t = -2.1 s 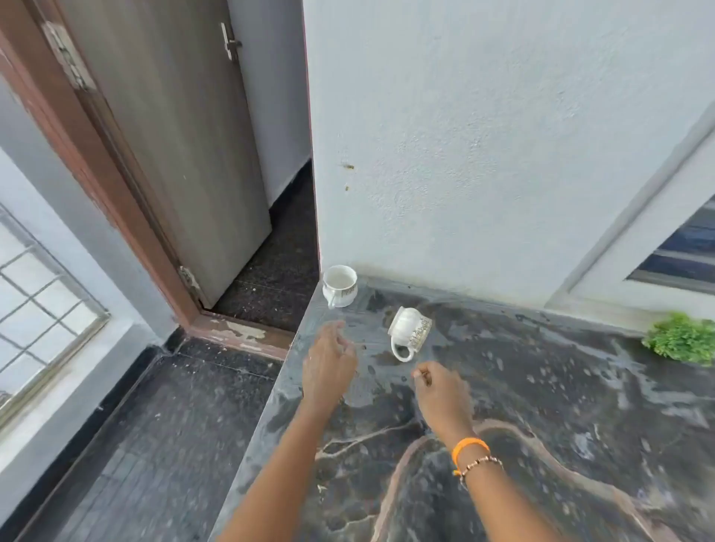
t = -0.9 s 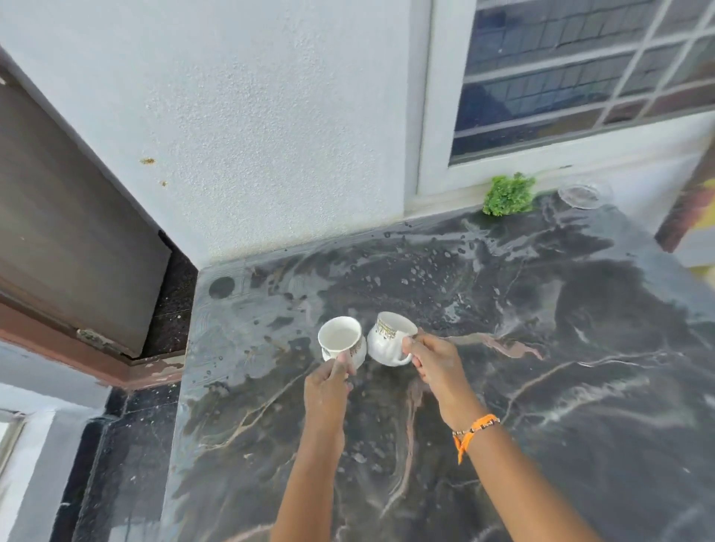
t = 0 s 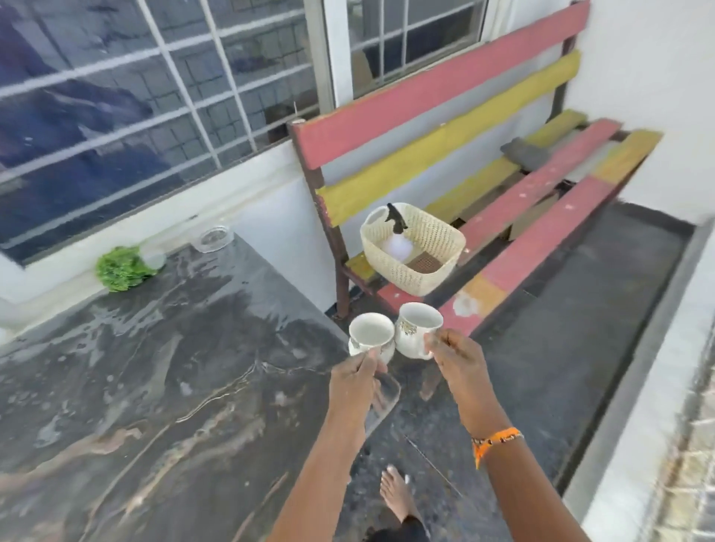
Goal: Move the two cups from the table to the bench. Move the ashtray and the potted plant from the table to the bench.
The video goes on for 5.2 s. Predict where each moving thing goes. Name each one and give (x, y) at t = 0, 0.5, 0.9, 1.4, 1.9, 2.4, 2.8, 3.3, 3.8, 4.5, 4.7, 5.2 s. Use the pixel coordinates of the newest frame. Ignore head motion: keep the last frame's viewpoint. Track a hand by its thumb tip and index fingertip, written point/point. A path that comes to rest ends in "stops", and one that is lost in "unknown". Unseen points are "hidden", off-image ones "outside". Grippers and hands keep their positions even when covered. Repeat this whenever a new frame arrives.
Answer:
white ceramic cup: (371, 335) (445, 287) (441, 298) (445, 306) stops
white ceramic cup with gold pattern: (418, 330) (479, 283) (466, 288) (465, 294) stops
small green plant in white pot: (127, 267) (127, 267) (127, 267) (127, 267) (127, 267) (127, 267) (127, 267) (122, 264) (103, 273) (125, 260) (176, 258) (378, 241)
clear glass ashtray: (212, 238) (212, 238) (212, 238) (212, 238) (212, 238) (212, 238) (212, 238) (207, 233) (210, 238) (223, 245) (256, 248) (421, 239)
left hand: (374, 353)/(385, 377) (444, 305)/(452, 314) (442, 307)/(445, 316) (453, 322)/(463, 327) (458, 320)/(455, 319) (348, 295)/(350, 283) (208, 285)/(209, 278) (154, 245)/(161, 251) (134, 246)/(143, 268) (153, 254)/(149, 274) (199, 256)/(198, 269) (397, 248)/(386, 248)
right hand: (424, 335)/(427, 355) (479, 294)/(490, 303) (470, 301)/(476, 305) (472, 313)/(475, 312) (467, 303)/(468, 305) (366, 280)/(365, 285) (250, 259)/(240, 261) (210, 238)/(215, 245) (222, 232)/(223, 220) (235, 234)/(239, 230) (269, 240)/(272, 236) (436, 237)/(437, 230)

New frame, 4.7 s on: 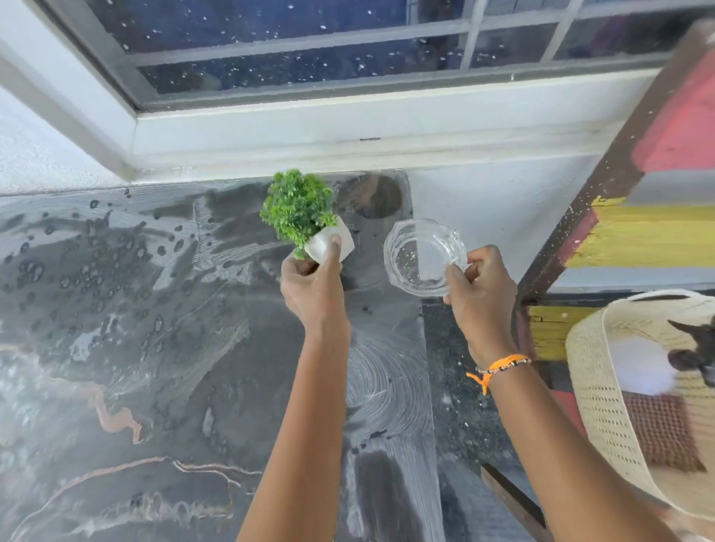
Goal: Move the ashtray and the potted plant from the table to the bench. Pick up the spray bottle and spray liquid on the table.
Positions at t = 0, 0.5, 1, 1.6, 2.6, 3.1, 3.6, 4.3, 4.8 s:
small green plant in white pot: (305, 213) (661, 450) outside outside outside stops
clear glass ashtray: (425, 257) outside outside outside outside outside outside outside hidden
white spray bottle with black trigger: (654, 363) (654, 363) (654, 363) (654, 363) (654, 363) (654, 363) (647, 366) outside outside
left hand: (335, 235)/(321, 253) (695, 508)/(670, 491) outside outside outside outside (690, 472)/(692, 459) outside unknown
right hand: (452, 265)/(462, 260) outside outside outside outside outside (695, 388)/(693, 366) outside outside

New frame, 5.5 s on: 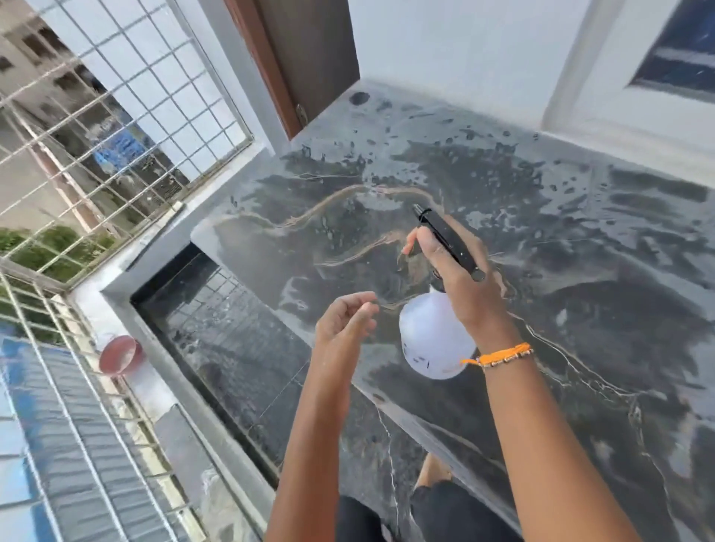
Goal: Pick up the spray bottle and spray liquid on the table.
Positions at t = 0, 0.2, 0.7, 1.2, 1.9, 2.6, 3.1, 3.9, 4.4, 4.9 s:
white spray bottle with black trigger: (436, 318) (415, 294) (359, 207) (371, 206) (448, 269) (628, 383) (528, 375) (254, 316) (325, 374) (410, 496)
left hand: (372, 305)/(379, 295) (358, 263)/(365, 255) (304, 158)/(310, 153) (357, 162)/(362, 160) (437, 220)/(442, 220) (557, 312)/(573, 316) (479, 299)/(492, 298) (266, 302)/(268, 263) (317, 327)/(327, 275) (395, 406)/(434, 358)
right hand: (419, 231)/(410, 250) (406, 194)/(389, 222) (363, 130)/(356, 141) (395, 148)/(392, 145) (507, 212)/(501, 208) outside (604, 298)/(596, 305) (279, 247)/(273, 252) (387, 315)/(378, 316) (497, 419)/(484, 422)

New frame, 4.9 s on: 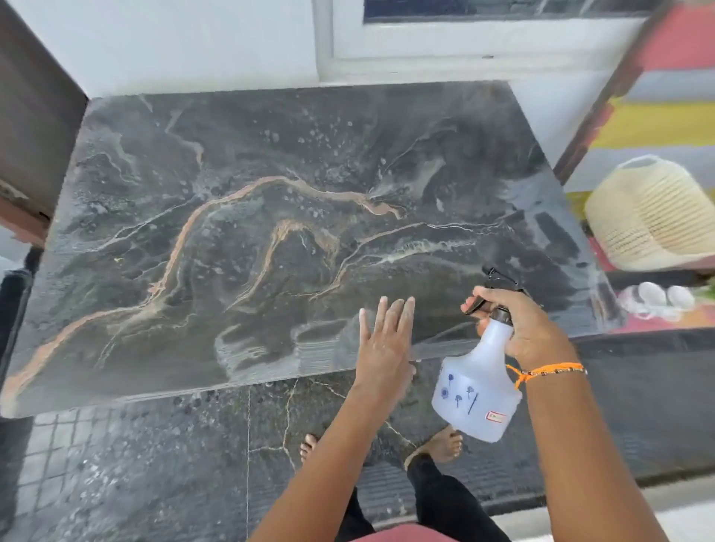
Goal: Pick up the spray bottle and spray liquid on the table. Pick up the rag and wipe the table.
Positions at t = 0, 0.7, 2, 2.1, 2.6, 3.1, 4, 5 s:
white spray bottle with black trigger: (481, 380) (563, 354) (709, 251) (706, 242) (654, 200) (625, 204) stops
red checkered rag: (650, 236) (650, 236) (650, 236) (650, 236) (650, 236) (650, 236) (636, 244) (596, 287)
left hand: (403, 349)/(405, 288) (522, 327)/(525, 268) (695, 228)/(691, 216) (698, 222)/(692, 212) (700, 214)/(686, 208) (677, 217)/(664, 214) (709, 218)/(693, 215) (567, 281)/(580, 275)
right hand: (472, 288)/(471, 295) (589, 267)/(593, 274) outside outside (691, 184)/(691, 173) (665, 194)/(658, 187) (655, 241)/(650, 232) (585, 245)/(578, 245)

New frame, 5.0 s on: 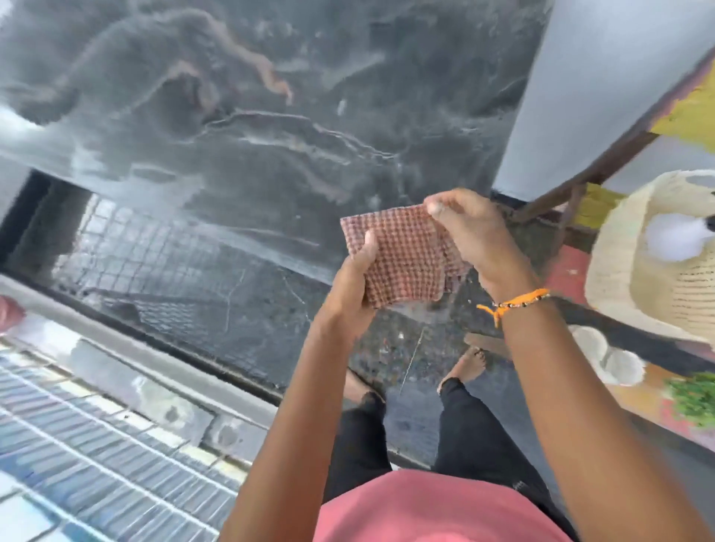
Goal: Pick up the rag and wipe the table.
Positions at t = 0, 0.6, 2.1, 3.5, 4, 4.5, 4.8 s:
red checkered rag: (402, 255) (160, 223) (40, 37) outside outside outside outside
left hand: (371, 231)/(401, 236) (121, 209)/(148, 210) outside (38, 1)/outside outside (79, 6)/outside (78, 9)/outside
right hand: (427, 206)/(421, 203) (154, 201)/(148, 193) (9, 48)/(26, 17) outside outside outside outside

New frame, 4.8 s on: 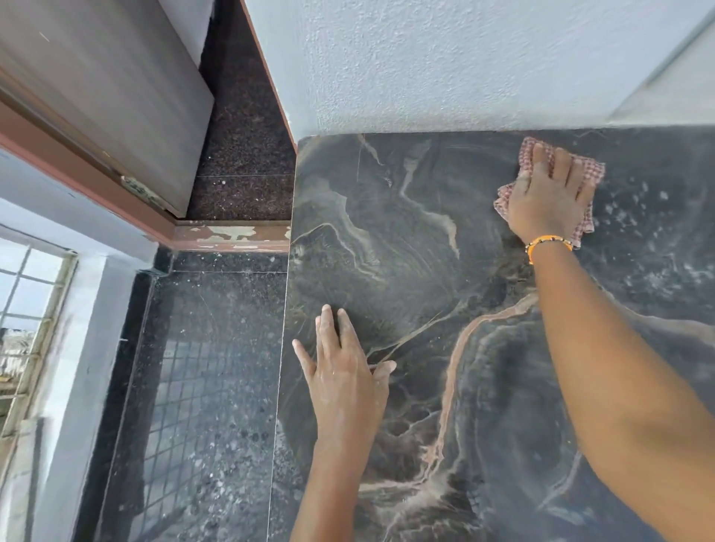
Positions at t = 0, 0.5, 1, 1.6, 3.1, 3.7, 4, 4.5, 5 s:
red checkered rag: (552, 190) (327, 245) (533, 179) (319, 280) (657, 313) (595, 281) outside (620, 232) outside
left hand: (388, 349)/(332, 300) (355, 379)/(292, 331) (398, 389)/(338, 328) (413, 437)/(314, 360) (604, 428)/(549, 341) (638, 406)/(568, 322) (660, 351)/(591, 275) (660, 347)/(592, 272) (713, 358)/(620, 270)
right hand: (526, 179)/(540, 151) (293, 259)/(288, 222) (506, 171)/(516, 141) (285, 302)/(274, 263) (622, 330)/(622, 280) (566, 312)/(556, 262) (682, 245)/(697, 200) (583, 240)/(582, 199) (700, 161)/(696, 129)

